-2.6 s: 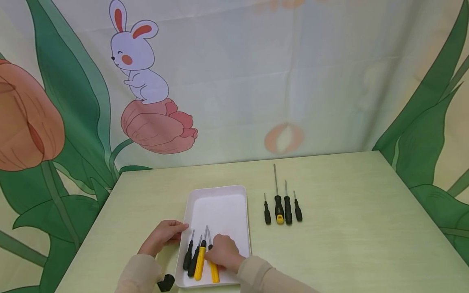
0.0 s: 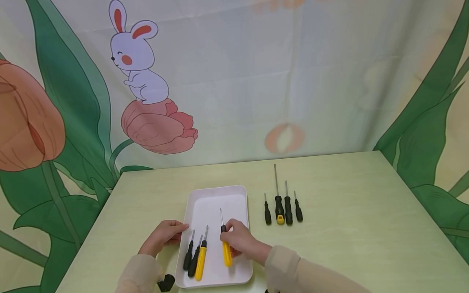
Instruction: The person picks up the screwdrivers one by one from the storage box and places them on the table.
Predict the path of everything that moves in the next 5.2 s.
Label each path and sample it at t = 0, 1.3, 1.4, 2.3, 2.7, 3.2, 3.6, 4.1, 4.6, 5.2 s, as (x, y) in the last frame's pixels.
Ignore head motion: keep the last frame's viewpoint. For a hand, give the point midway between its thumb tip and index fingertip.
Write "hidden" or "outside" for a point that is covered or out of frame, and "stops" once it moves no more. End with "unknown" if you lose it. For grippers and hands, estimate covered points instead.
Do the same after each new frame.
yellow-handled screwdriver: (225, 239) (257, 211) (259, 210) (280, 200) (289, 196) (299, 196) (304, 198) (306, 201) stops
right hand: (219, 225) (248, 200) (249, 199) (268, 190) (276, 188) (285, 187) (290, 189) (292, 192) stops

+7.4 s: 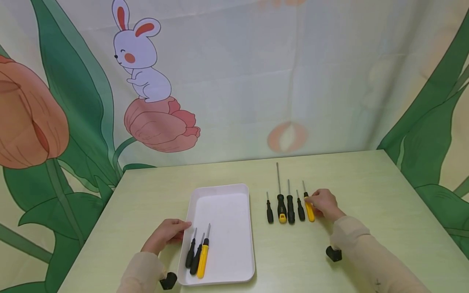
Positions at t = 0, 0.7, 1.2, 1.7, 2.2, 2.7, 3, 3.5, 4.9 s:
right hand: (295, 194) (294, 187) (284, 186) (271, 190) (256, 198) (243, 207) (236, 211) (226, 219) (215, 230)

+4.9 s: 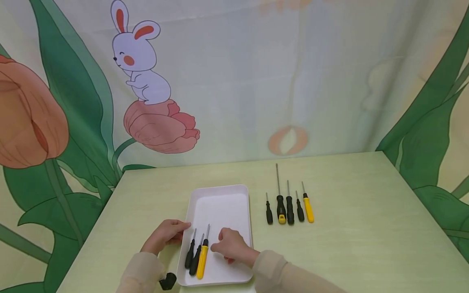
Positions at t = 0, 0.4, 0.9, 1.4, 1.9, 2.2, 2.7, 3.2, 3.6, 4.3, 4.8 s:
yellow-handled screwdriver: (204, 253) (204, 253) (204, 253) (204, 253) (203, 253) (203, 254) (207, 255) (209, 255) (211, 255) (217, 250) (219, 247)
right hand: (213, 235) (212, 236) (210, 236) (206, 235) (205, 237) (204, 240) (204, 244) (206, 242) (207, 238) (213, 234) (214, 231)

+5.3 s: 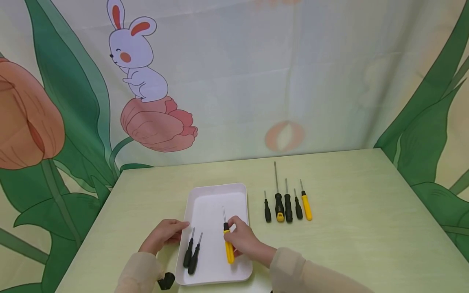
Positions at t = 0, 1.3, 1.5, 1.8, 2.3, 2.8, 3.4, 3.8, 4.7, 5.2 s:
yellow-handled screwdriver: (227, 238) (256, 214) (262, 211) (269, 207) (280, 199) (290, 194) (303, 191) (309, 192) (315, 199) (315, 199)
right hand: (221, 223) (248, 203) (252, 201) (259, 197) (269, 189) (278, 186) (290, 183) (295, 184) (300, 190) (299, 192)

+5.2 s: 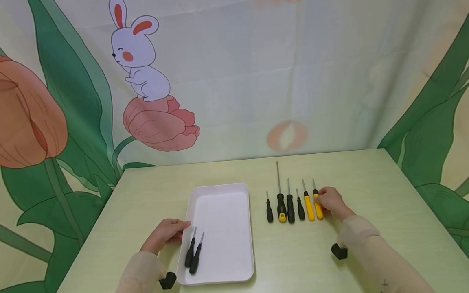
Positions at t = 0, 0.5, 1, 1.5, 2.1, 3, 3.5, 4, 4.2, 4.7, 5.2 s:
right hand: (301, 192) (302, 193) (303, 194) (303, 195) (302, 196) (302, 195) (306, 189) (300, 184) (296, 183) (284, 185) (272, 189)

